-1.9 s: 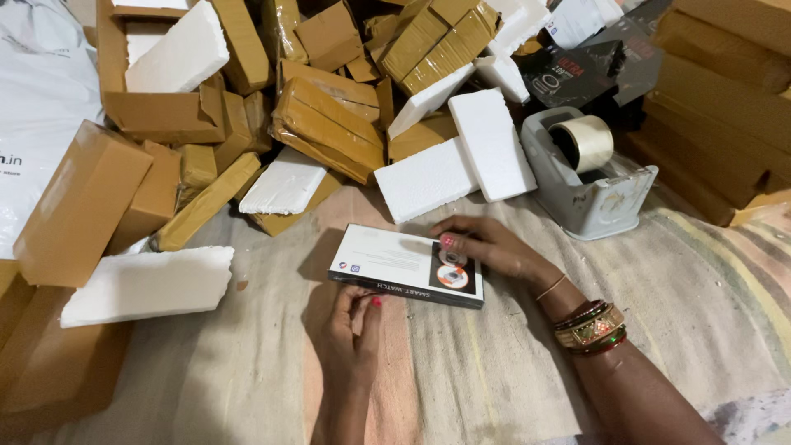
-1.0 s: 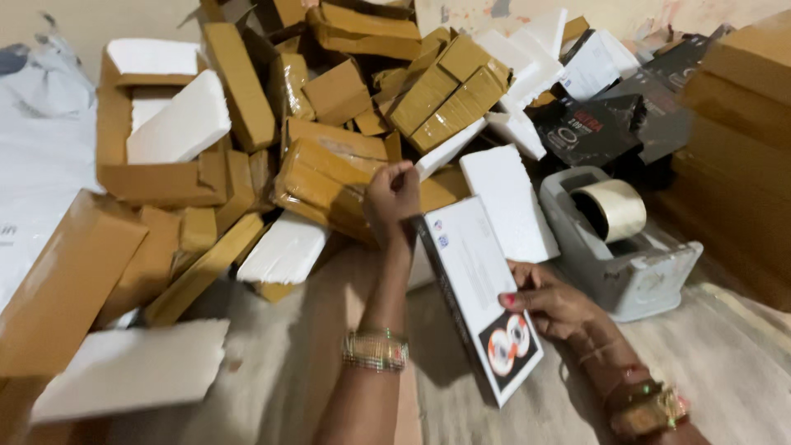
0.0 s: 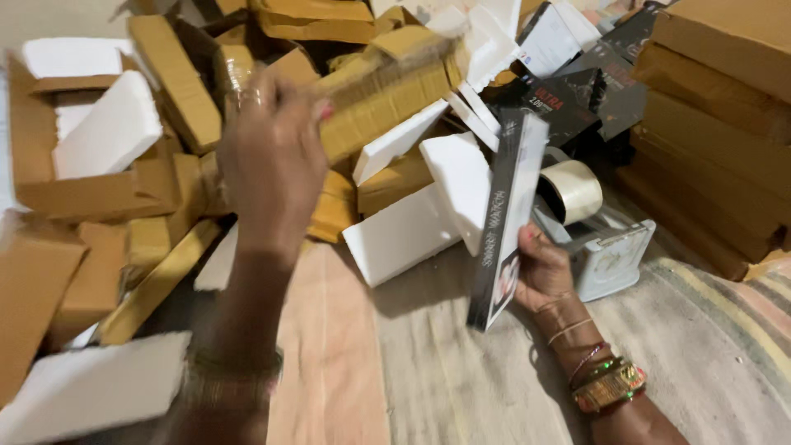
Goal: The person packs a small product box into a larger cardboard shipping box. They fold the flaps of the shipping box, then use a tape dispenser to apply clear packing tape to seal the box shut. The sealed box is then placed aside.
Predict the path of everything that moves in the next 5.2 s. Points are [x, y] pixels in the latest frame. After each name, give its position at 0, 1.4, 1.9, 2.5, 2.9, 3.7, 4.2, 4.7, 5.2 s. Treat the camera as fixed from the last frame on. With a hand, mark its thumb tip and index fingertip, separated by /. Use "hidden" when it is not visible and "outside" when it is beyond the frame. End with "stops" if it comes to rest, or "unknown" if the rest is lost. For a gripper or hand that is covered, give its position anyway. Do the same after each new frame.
black and white smart watch box: [507, 220] [268, 414] outside outside outside hidden hidden hidden outside
yellow-brown cardboard shipping box: [377, 93] [324, 443] outside outside outside [353, 444] outside outside outside
left hand: [316, 107]/[313, 114] [361, 421]/[336, 420] outside/[328, 398] outside/[271, 379] outside/[316, 386] [310, 426]/[323, 360] [289, 428]/[319, 367] outside/[313, 378] [274, 440]/[301, 368]
right hand: [524, 232]/[501, 219] [381, 295]/[376, 236] [399, 347]/[414, 273] [370, 400]/[374, 320] [433, 348]/[448, 299] outside outside outside outside

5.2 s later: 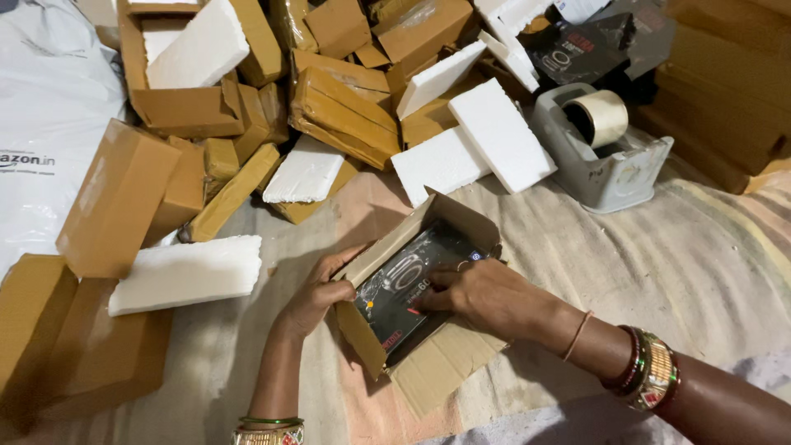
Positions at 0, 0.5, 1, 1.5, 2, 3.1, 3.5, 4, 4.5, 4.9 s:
black and white smart watch box: [414, 284] [422, 263] stops
yellow-brown cardboard shipping box: [418, 297] [417, 285] [419, 283] [411, 288] [412, 293] [430, 265] [438, 248] [441, 251] [442, 251] [449, 242]
left hand: [353, 290]/[367, 247] [367, 280]/[333, 245] [333, 268]/[347, 278] [314, 262]/[330, 264] [376, 320]/[367, 294] [391, 281]/[393, 265] [473, 295]/[426, 223] [474, 297]/[441, 208] [469, 294]/[455, 209] [485, 286]/[469, 216]
right hand: [444, 305]/[413, 299] [502, 217]/[497, 192] [530, 239]/[482, 227] [471, 296]/[459, 268] [468, 265]/[466, 224] [481, 249]/[480, 207] [498, 271]/[491, 200] [524, 246]/[516, 243] [519, 249]/[525, 241] [526, 256]/[526, 234]

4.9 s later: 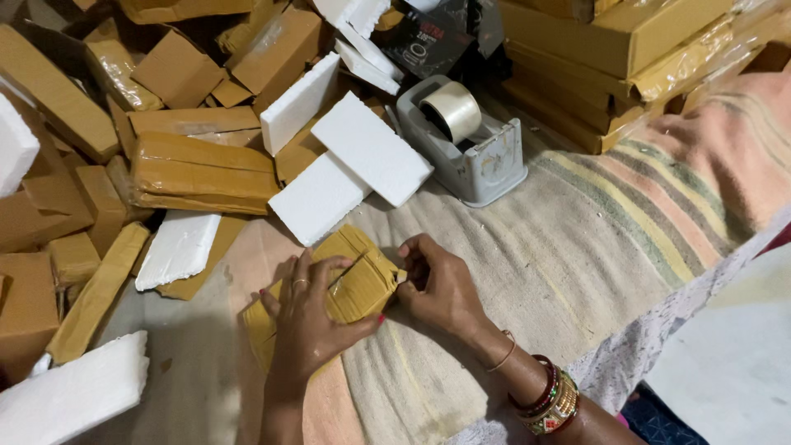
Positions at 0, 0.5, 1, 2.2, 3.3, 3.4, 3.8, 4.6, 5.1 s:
yellow-brown cardboard shipping box: [328, 294] [321, 304] [319, 307] [309, 308] [301, 300] [299, 299] [300, 304] [295, 311] [298, 310]
left hand: [379, 326]/[346, 256] [377, 330]/[343, 267] [383, 337]/[351, 294] [382, 318]/[346, 323] [369, 284]/[268, 235] [363, 286]/[277, 239] [362, 311]/[304, 276] [352, 321]/[310, 278] [356, 312]/[321, 288]
right hand: [409, 284]/[404, 261] [411, 286]/[412, 273] [403, 282]/[401, 266] [384, 276]/[383, 264] [383, 285]/[384, 267] [380, 281]/[381, 263] [377, 283]/[387, 281] [386, 284]/[387, 279] [380, 287]/[378, 264]

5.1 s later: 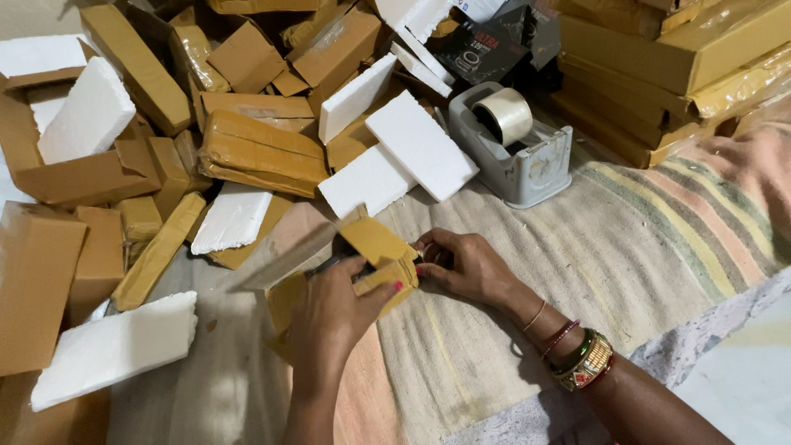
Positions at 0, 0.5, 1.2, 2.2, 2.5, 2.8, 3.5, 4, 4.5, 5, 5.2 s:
strip of clear tape: hidden hidden hidden hidden hidden hidden hidden [528, 119] [545, 130] [550, 143] [537, 146]
left hand: [399, 288]/[366, 264] [391, 277]/[366, 240] [406, 310]/[341, 228] [397, 305]/[358, 228] [408, 297]/[377, 229] [408, 299]/[411, 257] [407, 295]/[408, 266] [408, 295]/[410, 264] [408, 293]/[408, 263] [411, 291]/[408, 258] [412, 293]/[409, 254]
right hand: [420, 270]/[419, 249] [417, 274]/[418, 254] [415, 291]/[415, 263] [413, 287]/[412, 274] [417, 281]/[418, 274] [415, 283]/[416, 278] [547, 163]/[562, 145] [533, 121]/[536, 129] [567, 142]/[568, 140] [568, 153]/[574, 155] [555, 164]/[558, 162]

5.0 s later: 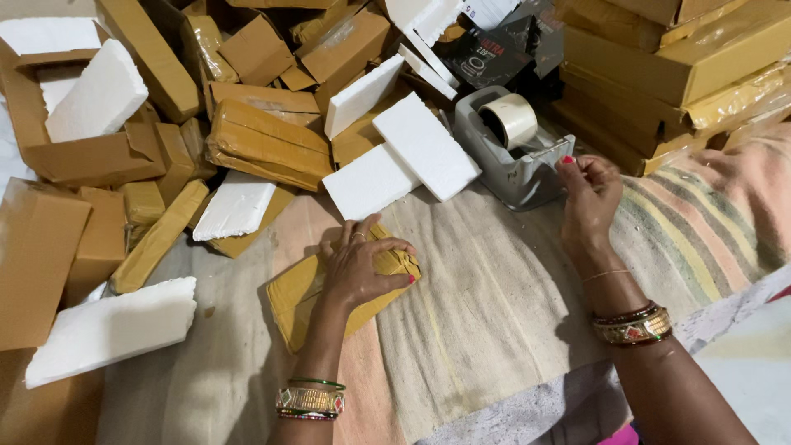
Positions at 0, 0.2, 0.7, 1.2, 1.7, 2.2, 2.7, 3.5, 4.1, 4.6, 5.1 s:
yellow-brown cardboard shipping box: [341, 284] [341, 284] [354, 269] [360, 268] [354, 277] [349, 279] [338, 292] [326, 294] [312, 298] [304, 312] [314, 315]
strip of clear tape: [550, 148] [538, 151] [543, 161] [545, 165] [546, 161] [533, 204] [356, 271] [332, 273] [313, 284] hidden hidden
left hand: [409, 288]/[407, 255] [409, 289]/[408, 251] [392, 229]/[379, 192] [376, 238]/[351, 205] [368, 240]/[347, 215] [379, 246]/[359, 222] [363, 267]/[345, 242] [336, 289]/[327, 251] [339, 317]/[298, 254] [314, 303]/[290, 289] [288, 280]/[292, 277]
right hand: [567, 159]/[573, 161] [554, 169]/[557, 167] [551, 174]/[558, 176] [551, 178]/[556, 179] [555, 175]/[557, 175] [553, 209]/[551, 207] [373, 265]/[370, 260] [349, 266]/[402, 186] [328, 315]/[313, 279] [317, 338]/[305, 303] [311, 299]/[293, 284]

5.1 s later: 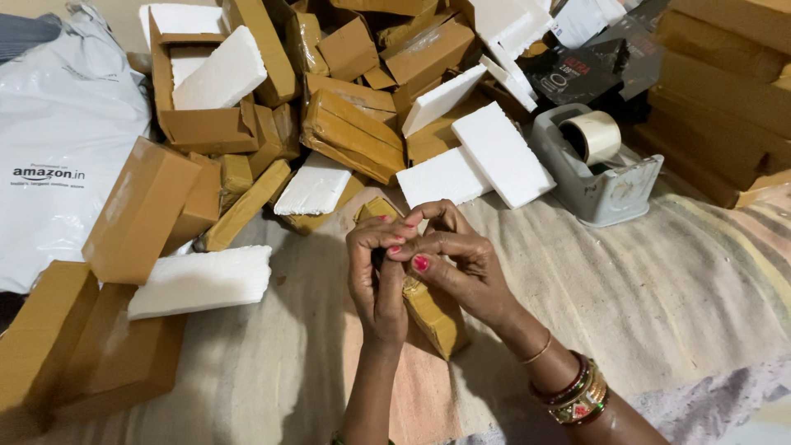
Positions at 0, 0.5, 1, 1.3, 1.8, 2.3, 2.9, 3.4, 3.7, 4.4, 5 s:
yellow-brown cardboard shipping box: [415, 282] [414, 282] [438, 269] [453, 261] [477, 268] [485, 271] stops
strip of clear tape: hidden hidden hidden hidden hidden hidden hidden [617, 149] [639, 170] [652, 202] [466, 262]
left hand: [395, 246]/[399, 245] [383, 249]/[397, 240] [409, 236]/[393, 197] [449, 280]/[395, 217] [495, 329]/[466, 244] [497, 332]/[475, 248] [495, 332]/[484, 249] [492, 331]/[475, 250] [491, 331]/[465, 252] [492, 330]/[459, 252] [483, 330]/[441, 243]
right hand: [418, 265]/[398, 251] [444, 246]/[407, 255] [445, 268]/[457, 243] [487, 240]/[477, 219] [545, 239]/[544, 218] [560, 268]/[551, 247] [593, 232]/[588, 226] [629, 152]/[628, 158] [668, 160]/[657, 156] [669, 197]/[665, 198] [473, 247]/[472, 241]

